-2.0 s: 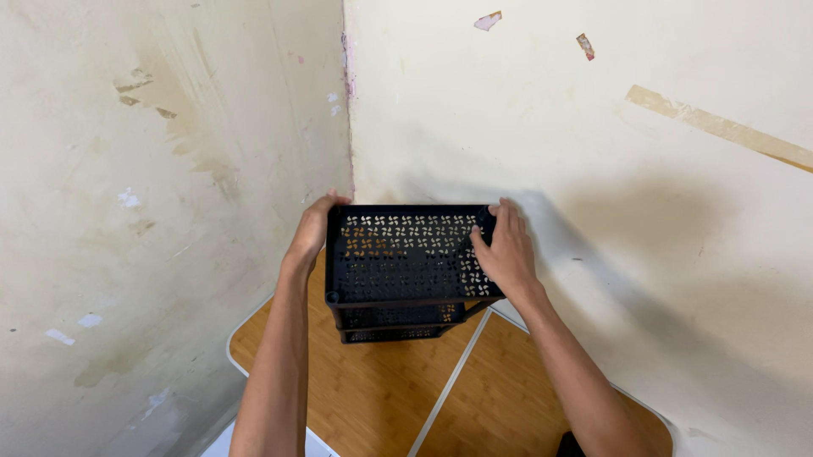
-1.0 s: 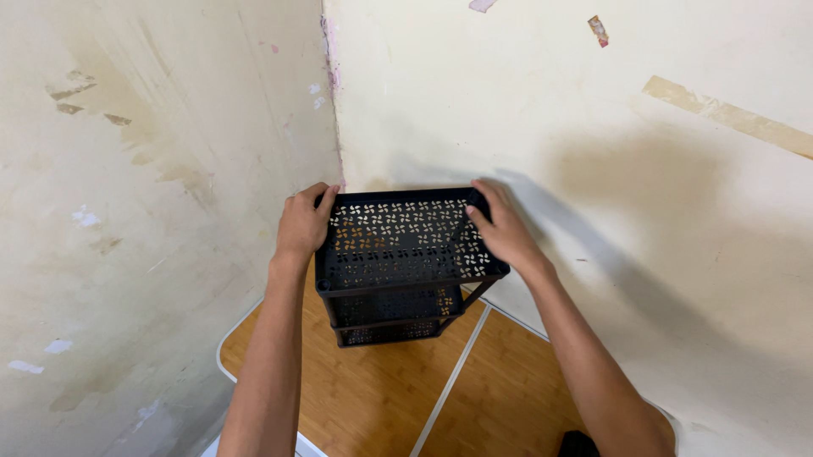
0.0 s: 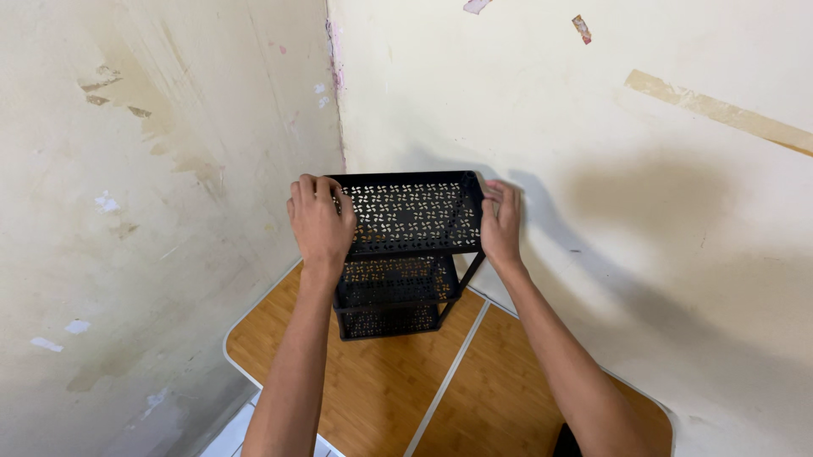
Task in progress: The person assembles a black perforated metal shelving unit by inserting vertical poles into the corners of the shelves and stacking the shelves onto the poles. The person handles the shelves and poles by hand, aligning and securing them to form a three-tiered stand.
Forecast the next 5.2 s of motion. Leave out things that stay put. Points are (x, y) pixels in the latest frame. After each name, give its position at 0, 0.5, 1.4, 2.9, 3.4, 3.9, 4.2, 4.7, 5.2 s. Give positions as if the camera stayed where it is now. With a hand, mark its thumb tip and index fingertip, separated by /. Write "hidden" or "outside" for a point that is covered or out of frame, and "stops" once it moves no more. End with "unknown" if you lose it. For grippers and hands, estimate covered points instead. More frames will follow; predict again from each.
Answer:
left hand: (338, 191)/(333, 189) (335, 229)/(326, 229) (315, 204)/(303, 186) (370, 141)/(358, 153) (370, 154)/(359, 176) (366, 156)/(354, 164) (347, 161)/(342, 147) (338, 224)/(317, 195) (333, 231)/(317, 215)
right hand: (481, 203)/(483, 182) (504, 218)/(494, 219) (490, 206)/(488, 175) (475, 160)/(469, 178) (463, 130)/(452, 158) (449, 191)/(461, 169) (449, 191)/(460, 169) (490, 184)/(483, 170) (500, 224)/(488, 221)

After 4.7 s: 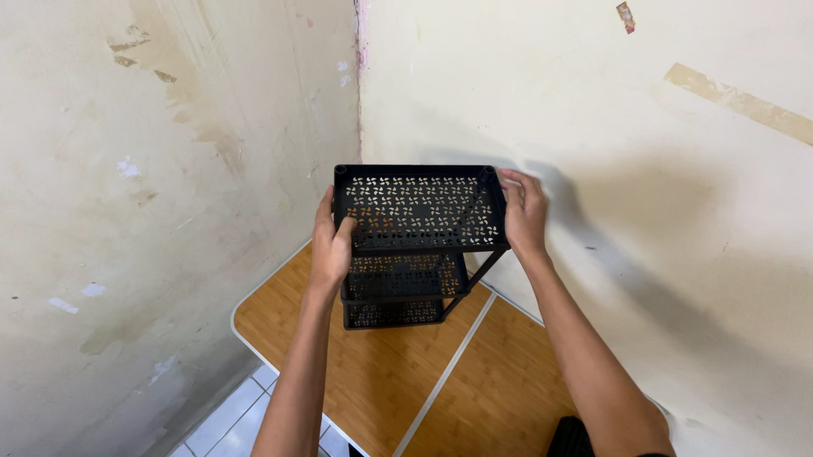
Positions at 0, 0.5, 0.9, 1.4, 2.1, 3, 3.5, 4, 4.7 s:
black three-tier perforated shelving unit: (409, 254) (411, 250) (415, 254) (414, 252) (411, 249) (414, 253) (421, 279) stops
left hand: (351, 220)/(331, 188) (346, 227)/(330, 208) (342, 233)/(350, 266) (340, 230)/(338, 264) (349, 202)/(326, 176) (363, 192)/(349, 165) (471, 265)/(474, 246) (630, 378)/(641, 360) outside
right hand: (506, 185)/(499, 170) (514, 226)/(501, 222) (521, 226)/(509, 253) (518, 227)/(510, 257) (513, 185)/(500, 171) (486, 200)/(490, 178) (624, 289)/(611, 260) (781, 403)/(772, 365) outside

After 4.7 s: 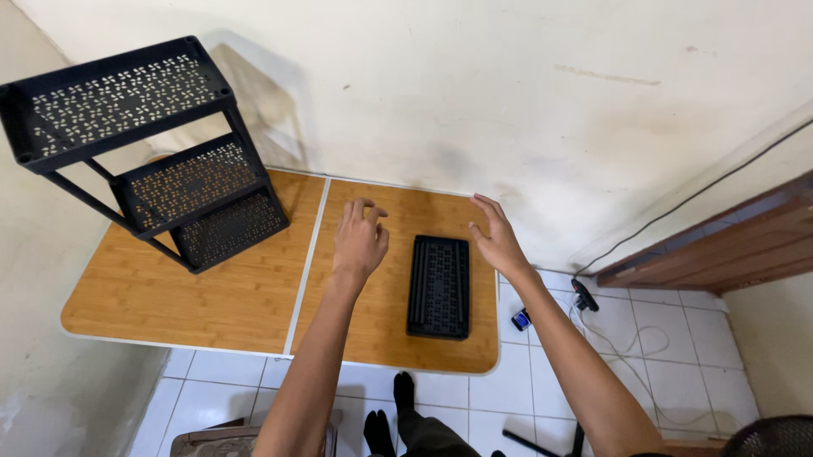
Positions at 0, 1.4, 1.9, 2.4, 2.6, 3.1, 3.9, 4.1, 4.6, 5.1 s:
black pole: hidden hidden hidden (447, 257) (434, 264) (358, 262) (131, 211) (99, 169) (116, 57) outside
left hand: (378, 228)/(381, 215) (435, 307)/(429, 295) (436, 304)/(427, 295) (430, 274)/(423, 277) (417, 273)/(408, 283) (324, 266)/(318, 279) (79, 228)/(77, 249) (48, 185)/(45, 204) (50, 62)/(46, 56) outside
right hand: (470, 223)/(470, 198) (477, 285)/(464, 278) (462, 282)/(454, 282) (445, 271)/(437, 264) (441, 269)/(433, 258) (377, 263)/(370, 245) (175, 202)/(170, 178) (143, 155)/(139, 135) (182, 55)/(180, 44) outside

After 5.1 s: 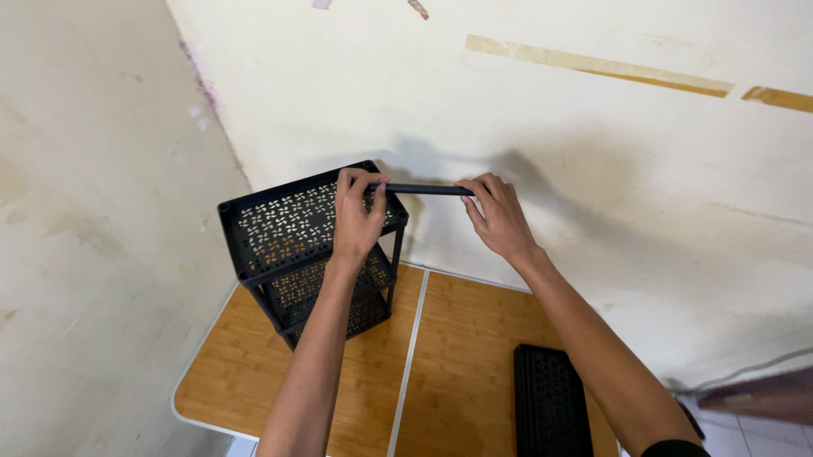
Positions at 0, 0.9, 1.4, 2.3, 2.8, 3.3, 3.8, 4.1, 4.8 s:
black pole: (419, 189) (567, 233) (478, 170) (322, 99) (362, 84) (357, 94) (352, 100) (354, 96) (366, 107)
left hand: (380, 182)/(385, 177) (531, 218)/(537, 206) (446, 162)/(449, 151) (271, 162)/(262, 136) (258, 175)/(271, 171) (261, 176)/(271, 173) (284, 177)/(278, 173) stops
right hand: (463, 197)/(458, 184) (610, 269)/(607, 250) (523, 198)/(517, 183) (345, 133)/(349, 124) (343, 132)/(351, 122) (344, 143)/(342, 138) (346, 150)/(346, 146) (345, 149)/(345, 145) (350, 155)/(350, 149)

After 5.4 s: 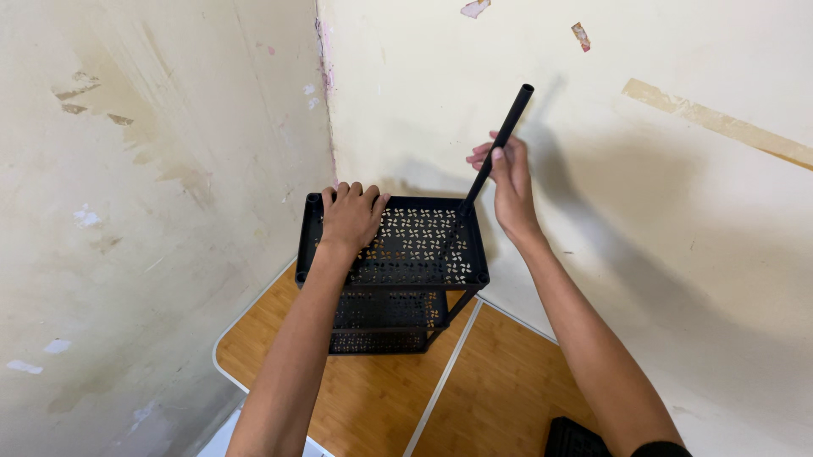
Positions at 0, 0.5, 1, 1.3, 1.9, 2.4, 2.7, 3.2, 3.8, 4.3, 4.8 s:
black three-tier perforated shelving unit: (389, 282) (382, 278) (380, 280) (381, 280) (379, 281) (381, 281) (381, 282) (381, 283) (388, 283) (370, 271) (349, 258)
black pole: (498, 145) (485, 139) (483, 144) (482, 145) (482, 142) (484, 143) (483, 143) (484, 143) (493, 144) (485, 141) (477, 147)
left hand: (385, 194)/(373, 197) (396, 195)/(380, 189) (397, 196)/(381, 194) (396, 197)/(379, 197) (396, 199)/(381, 200) (397, 199)/(382, 200) (397, 198)/(379, 199) (397, 199)/(378, 202) (315, 233)/(320, 210) (289, 217)/(297, 183) (280, 196)/(293, 168)
right hand: (497, 148)/(491, 134) (492, 71)/(490, 117) (489, 99)/(487, 120) (466, 147)/(460, 162) (460, 151)/(472, 178) (462, 151)/(465, 175) (462, 155)/(461, 169) (456, 153)/(474, 178) (469, 158)/(470, 176) (463, 159)/(457, 166) (455, 160)/(450, 176)

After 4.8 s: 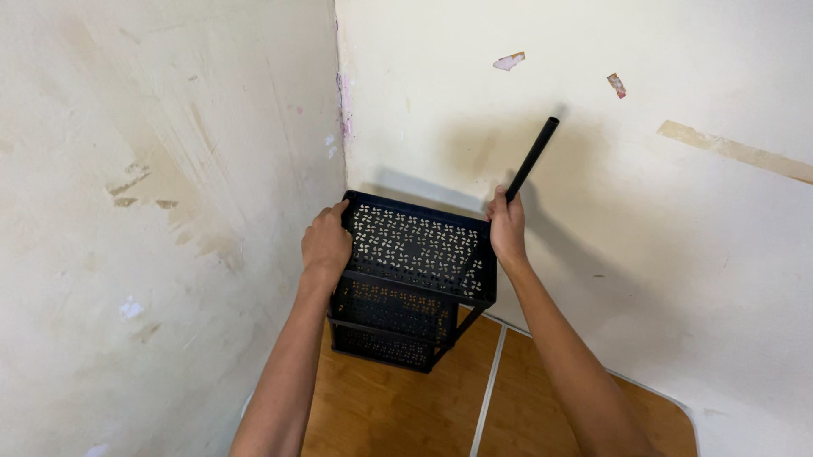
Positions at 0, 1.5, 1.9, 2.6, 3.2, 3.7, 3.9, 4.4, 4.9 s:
black three-tier perforated shelving unit: (406, 288) (393, 276) stops
left hand: (335, 232)/(344, 203) (338, 220)/(343, 189) (340, 222)/(345, 191) (343, 225)/(348, 196) (409, 222)/(410, 193) stops
right hand: (501, 187)/(495, 202) (507, 179)/(510, 212) (506, 178)/(510, 211) (519, 173)/(515, 182) (517, 144)/(511, 173) (514, 146)/(506, 172) (514, 147)/(504, 174) (512, 149)/(503, 174) (510, 144)/(509, 181)

